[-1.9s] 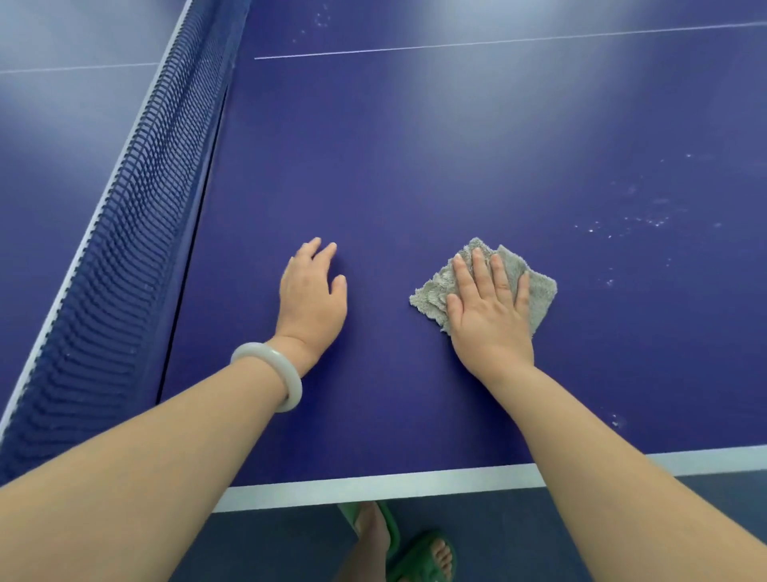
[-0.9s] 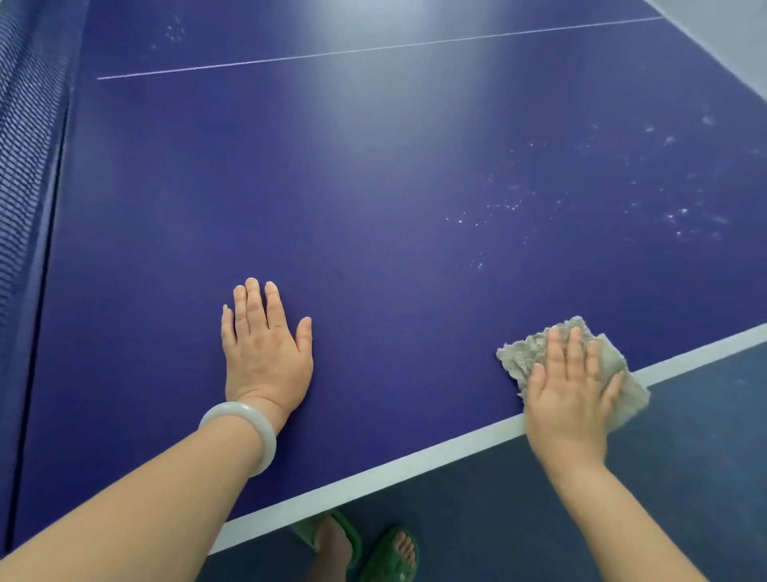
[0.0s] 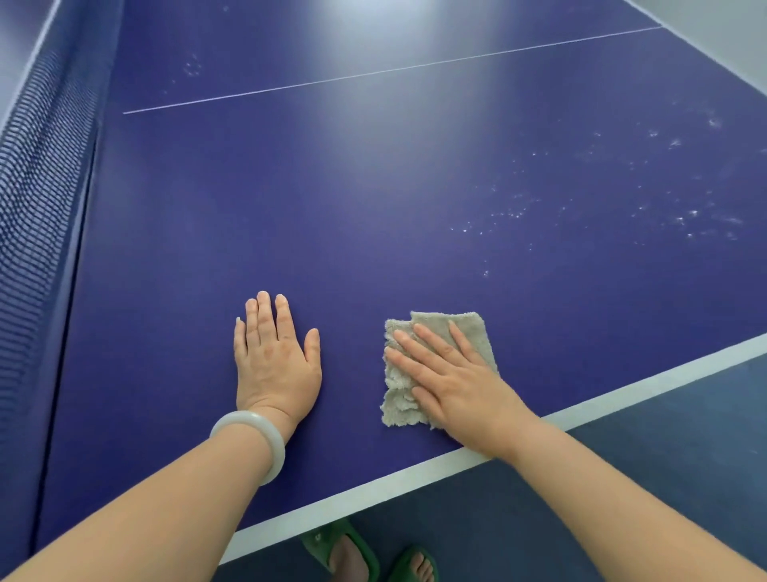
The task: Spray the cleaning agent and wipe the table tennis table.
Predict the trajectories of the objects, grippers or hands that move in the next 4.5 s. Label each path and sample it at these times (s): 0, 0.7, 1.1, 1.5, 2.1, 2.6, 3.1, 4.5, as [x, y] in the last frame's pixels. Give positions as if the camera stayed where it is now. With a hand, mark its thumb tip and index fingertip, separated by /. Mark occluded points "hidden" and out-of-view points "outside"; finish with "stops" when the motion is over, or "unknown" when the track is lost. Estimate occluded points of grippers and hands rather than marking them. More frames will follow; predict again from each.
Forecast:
grey cleaning cloth: [437, 366] [567, 325] [468, 309] [453, 273] [492, 220] [513, 236] [523, 285] [642, 313]
left hand: [308, 329]/[273, 295] [348, 288]/[321, 255] [363, 276]/[328, 248] [363, 276]/[328, 248] [362, 275]/[328, 247] [363, 276]/[328, 250] [362, 278]/[328, 253] [521, 283]/[477, 256]
right hand: [418, 380]/[395, 342] [540, 321]/[546, 287] [450, 320]/[433, 284] [431, 280]/[423, 246] [474, 222]/[470, 194] [495, 240]/[490, 209] [504, 293]/[497, 259] [620, 324]/[609, 285]

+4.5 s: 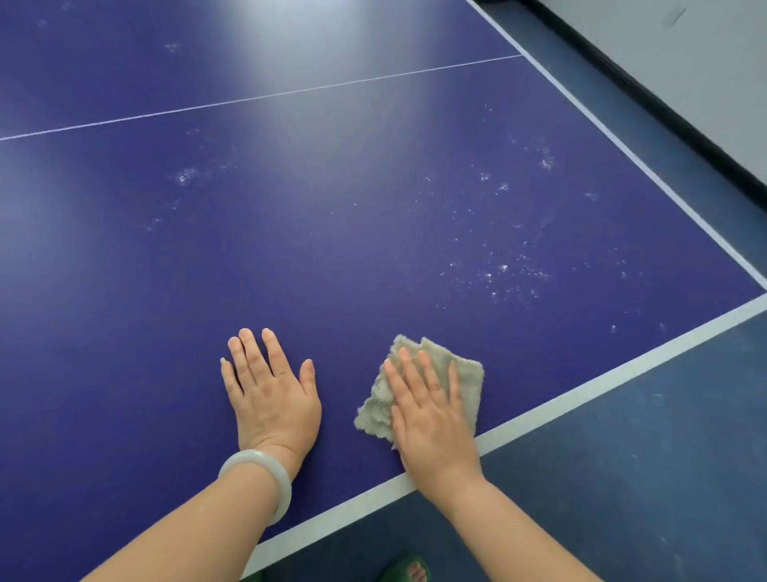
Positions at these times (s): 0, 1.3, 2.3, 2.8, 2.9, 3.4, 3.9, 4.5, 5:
grey cleaning cloth: [422, 391] [367, 293] [470, 364] [553, 357] [554, 357] [547, 355] [606, 303] [583, 314] [636, 292]
left hand: [303, 362]/[259, 333] [301, 359]/[262, 335] [300, 362]/[259, 334] [303, 364]/[260, 336] [300, 364]/[259, 336] [456, 312]/[417, 283] [454, 315]/[416, 289] [451, 317]/[414, 293] [506, 305]/[470, 282]
right hand: [398, 404]/[395, 360] [343, 304]/[334, 271] [451, 360]/[478, 323] [530, 355]/[545, 321] [531, 355]/[543, 322] [526, 358]/[533, 321] [591, 297]/[598, 266] [570, 320]/[557, 288] [625, 298]/[607, 271]

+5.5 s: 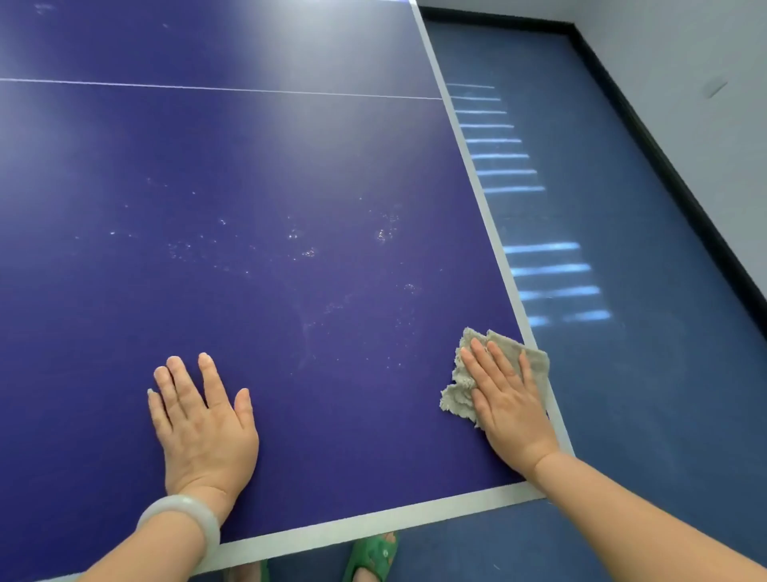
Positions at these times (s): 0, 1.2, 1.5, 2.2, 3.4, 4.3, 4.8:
grey cleaning cloth: [496, 379] [404, 346] [486, 277] [406, 306] [432, 285] [445, 360] [506, 437]
right hand: [477, 388]/[464, 355] [390, 355]/[388, 317] [471, 281]/[469, 251] [393, 315]/[382, 282] [414, 287]/[416, 256] [433, 367]/[422, 331] [490, 448]/[495, 404]

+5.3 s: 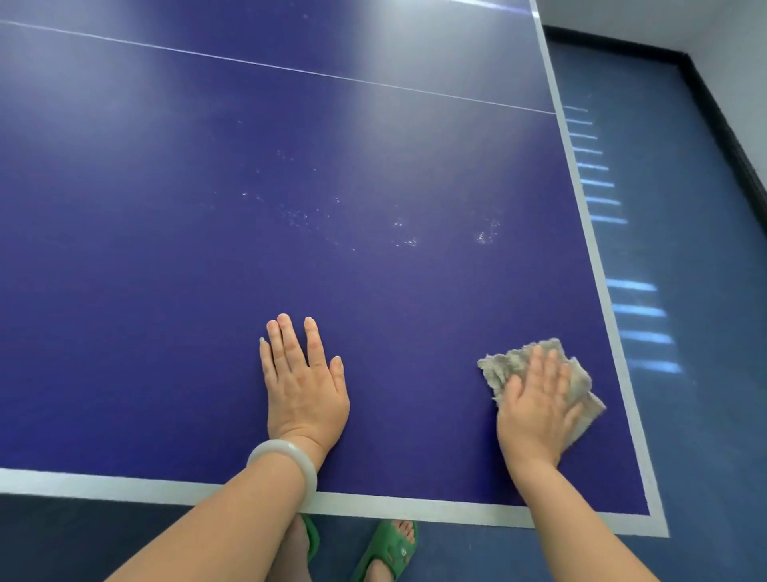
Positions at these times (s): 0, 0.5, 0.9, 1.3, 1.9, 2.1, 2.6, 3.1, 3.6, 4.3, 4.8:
grey cleaning cloth: [542, 390] [440, 331] [340, 310] [289, 303] [270, 232] [341, 223] [293, 212] [217, 169] [245, 200] [398, 243] [435, 306]
left hand: [333, 358]/[301, 322] [283, 349]/[277, 312] [183, 267]/[144, 242] [182, 272]/[149, 251] [177, 265]/[149, 249] [177, 267]/[151, 252] [176, 266]/[148, 249] [178, 268]/[145, 247] [178, 265]/[142, 242] [185, 271]/[148, 247] [184, 272]/[148, 247]
right hand: [519, 381]/[541, 349] [422, 331]/[434, 296] [326, 324]/[318, 289] [270, 321]/[262, 282] [257, 241]/[248, 210] [323, 220]/[338, 193] [272, 210]/[289, 184] [187, 174]/[196, 144] [225, 212]/[220, 180] [372, 233]/[399, 215] [410, 302]/[434, 274]

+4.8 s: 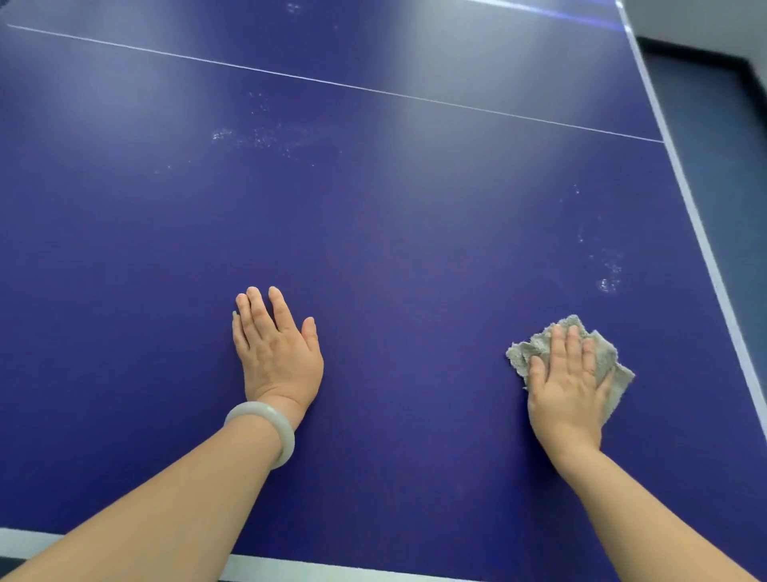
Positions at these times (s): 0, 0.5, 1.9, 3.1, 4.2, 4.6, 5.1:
grey cleaning cloth: [569, 366] [543, 355] [702, 293] [582, 286] [599, 361] [616, 303] [642, 254]
left hand: [305, 322]/[267, 292] [443, 298]/[424, 259] [478, 273]/[443, 248] [482, 272]/[441, 252] [474, 272]/[441, 246] [472, 275]/[441, 249] [502, 228]/[469, 205]
right hand: [540, 359]/[563, 329] [515, 365]/[518, 323] [677, 294]/[680, 266] [556, 298]/[559, 263] [575, 376]/[562, 338] [592, 310]/[596, 275] [616, 250]/[632, 223]

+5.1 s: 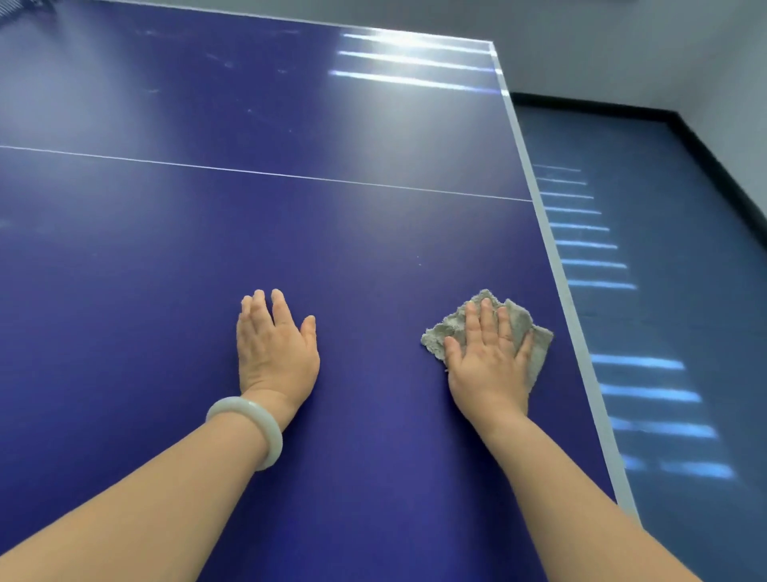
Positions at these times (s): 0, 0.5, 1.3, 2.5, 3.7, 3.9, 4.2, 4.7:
grey cleaning cloth: [488, 338] [531, 254] [439, 223] [525, 320] [479, 506] [385, 455] [530, 486] [576, 565]
left hand: [305, 318]/[268, 292] [319, 311]/[273, 290] [319, 310]/[274, 291] [316, 313]/[273, 292] [204, 417]/[183, 375] [204, 417]/[184, 373] [204, 416]/[183, 373] [207, 421]/[184, 376]
right hand: [454, 336]/[476, 300] [503, 250]/[519, 230] [411, 225]/[419, 201] [492, 315]/[510, 286] [441, 514]/[459, 452] [360, 476]/[352, 419] [497, 491]/[510, 440] [535, 555]/[560, 499]

